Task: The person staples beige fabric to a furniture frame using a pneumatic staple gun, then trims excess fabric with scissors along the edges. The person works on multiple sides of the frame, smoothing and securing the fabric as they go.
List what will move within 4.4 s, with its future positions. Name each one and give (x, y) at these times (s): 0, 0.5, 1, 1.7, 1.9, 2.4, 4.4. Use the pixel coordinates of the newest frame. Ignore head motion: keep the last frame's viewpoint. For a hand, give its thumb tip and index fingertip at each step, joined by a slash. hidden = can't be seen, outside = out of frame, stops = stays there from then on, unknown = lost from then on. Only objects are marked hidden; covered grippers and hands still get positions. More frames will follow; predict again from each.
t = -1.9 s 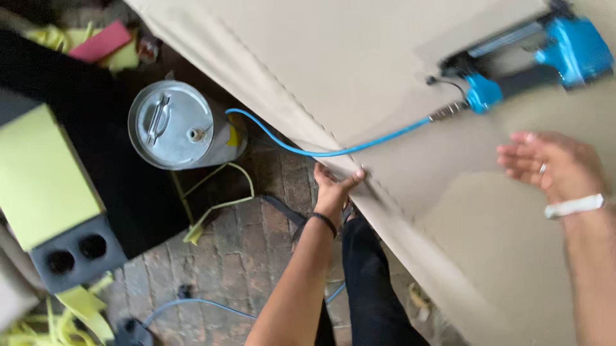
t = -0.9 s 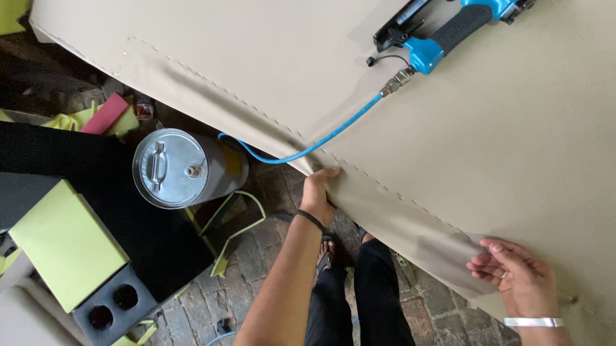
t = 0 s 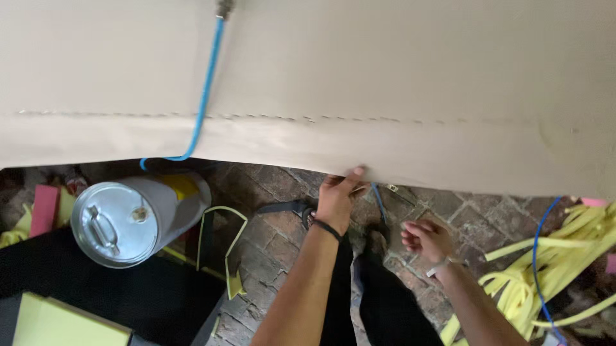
large metal scissors: hidden (401, 187) (400, 209) (472, 278) (481, 288) (498, 244) hidden
beige fabric edge strip: (269, 142) (322, 142) (322, 118) (331, 182) (345, 180) (358, 179) (405, 161)
left hand: (359, 171)/(356, 166) (404, 174)/(396, 160) (413, 194)/(417, 183) (501, 194)/(484, 176) (510, 197)/(492, 189) (512, 211)/(499, 209) (538, 176)/(501, 182)
right hand: (413, 225)/(407, 226) (392, 188)/(388, 188) (391, 177)/(388, 178) (460, 290)/(446, 303) (465, 326)/(465, 320) (488, 292)/(478, 279) unknown

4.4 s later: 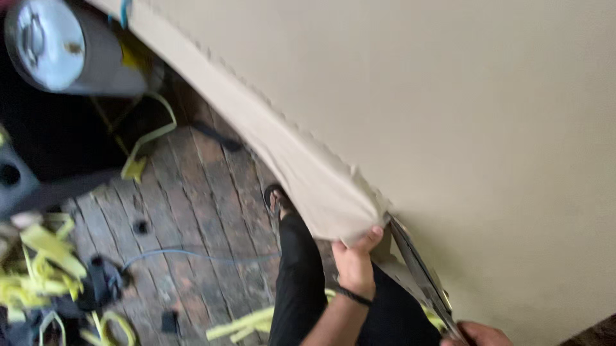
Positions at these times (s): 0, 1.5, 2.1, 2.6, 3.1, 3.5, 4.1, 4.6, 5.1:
large metal scissors: hidden (479, 273) (470, 273) (467, 272) (450, 245) (453, 243) (410, 203) (373, 167) (261, 83)
beige fabric edge strip: (274, 144) (288, 129) (286, 133) (286, 139) (283, 141) (281, 140) (270, 130) (251, 113) (213, 82)
left hand: (376, 227)/(359, 218) (348, 214)/(351, 219) (359, 195)/(356, 198) (361, 198)/(363, 196) (358, 201)/(361, 199) (359, 203)/(359, 203) (365, 206)/(364, 202) (366, 206)/(365, 203) (362, 213)/(359, 201)

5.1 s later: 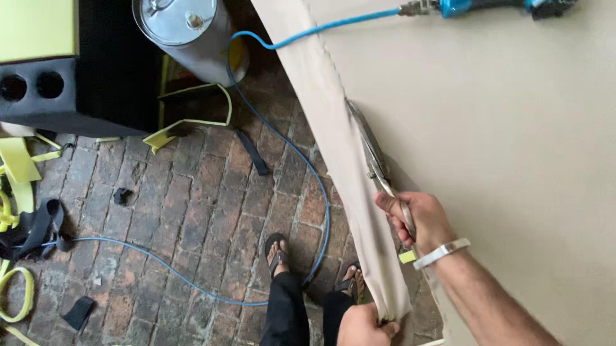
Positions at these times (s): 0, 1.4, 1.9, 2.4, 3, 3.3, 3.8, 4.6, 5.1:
large metal scissors: (378, 173) (390, 260) (394, 259) (403, 260) (413, 257) (427, 259) (462, 220) (418, 197) (416, 255)
beige fabric edge strip: (337, 149) (311, 109) (312, 109) (308, 93) (317, 102) (324, 103) (323, 100) (323, 106) (315, 97)
left hand: (395, 327)/(394, 310) (342, 171)/(338, 167) (342, 172)/(337, 169) (323, 144)/(320, 144) (321, 149)/(315, 147) (325, 162)/(319, 158) (331, 167)/(326, 161) (339, 172)/(333, 168) (332, 157)/(334, 145)
right hand: (380, 202)/(388, 222) (402, 310)/(415, 316) (402, 311)/(417, 314) (417, 311)/(426, 314) (439, 306)/(450, 315) (456, 307)/(464, 310) (502, 256)/(523, 255) (439, 222)/(465, 212) (418, 281)/(428, 287)

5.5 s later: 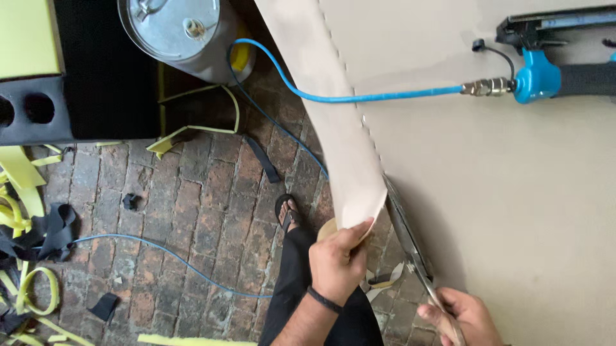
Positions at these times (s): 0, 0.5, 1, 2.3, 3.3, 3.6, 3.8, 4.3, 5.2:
blue pneumatic staple gun: (572, 62) (572, 62) (572, 62) (572, 62) (572, 62) (572, 62) (572, 62) (594, 68) outside
large metal scissors: (420, 261) (407, 209) (412, 222) (450, 210) (429, 202) (421, 202) (431, 201) (480, 202) (316, 71)
beige fabric edge strip: (345, 154) (345, 140) (346, 133) (319, 88) (328, 110) (327, 115) (329, 112) (308, 54) (308, 54)
left hand: (372, 242)/(373, 220) (363, 245)/(365, 227) (351, 246)/(356, 226) (359, 162)/(351, 157) (353, 171)/(353, 169) (350, 173)/(348, 170) (331, 175)/(336, 164) (465, 128)/(443, 116) outside
right hand: (419, 304)/(428, 313) (414, 252)/(415, 261) (411, 259)/(415, 266) (477, 242)/(506, 251) (440, 236)/(469, 234) (433, 232)/(461, 231) (442, 227)/(465, 222) (442, 244)/(455, 249) (273, 118)/(291, 119)

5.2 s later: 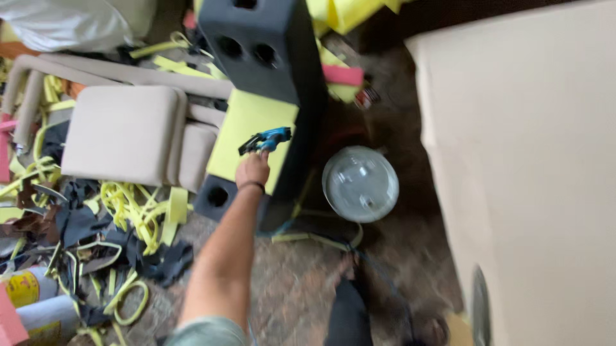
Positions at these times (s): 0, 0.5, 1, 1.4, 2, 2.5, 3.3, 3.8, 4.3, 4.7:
blue pneumatic staple gun: (267, 140) (253, 144) stops
large metal scissors: (480, 312) outside outside outside outside (496, 242) (479, 264) (470, 262) (473, 240) (479, 237)
beige fabric edge strip: (457, 250) (457, 250) (471, 300) (461, 298) (461, 276) (453, 258) (452, 191) (446, 189) (445, 193) (444, 194)
left hand: (272, 151)/(265, 161) (307, 219)/(295, 206) outside outside outside outside (467, 219)/(466, 208) (460, 223)/(457, 221) stops
right hand: (434, 328)/(445, 331) outside outside outside outside (491, 262)/(494, 281) (480, 301)/(478, 309) (467, 285)/(468, 297) (469, 263)/(471, 276) (475, 259)/(474, 274)

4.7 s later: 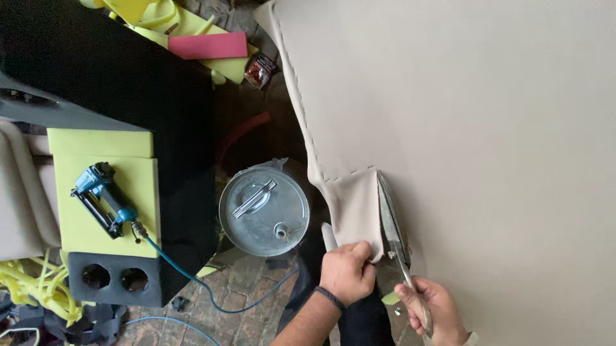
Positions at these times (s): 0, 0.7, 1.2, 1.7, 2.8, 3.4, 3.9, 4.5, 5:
large metal scissors: (400, 252) (494, 210) (492, 193) (485, 170) (455, 162) (397, 181) (366, 200) (369, 239) (369, 249)
beige fabric edge strip: (352, 213) (353, 179) (357, 183) (346, 190) (347, 190) (342, 198) (335, 210) hidden hidden
left hand: (369, 264)/(364, 260) (384, 173)/(367, 171) (375, 195)/(366, 197) (371, 198)/(367, 185) (370, 200)/(366, 187) (366, 209)/(363, 200) (355, 234)/(355, 226) (325, 164)/(330, 168) (330, 157)/(333, 163)
right hand: (397, 286)/(400, 298) (530, 230)/(566, 244) (530, 211)/(573, 225) (540, 202)/(560, 184) (505, 184)/(519, 162) (432, 206)/(457, 189) (384, 237)/(412, 228) (365, 280)/(367, 283) (365, 286)/(366, 284)

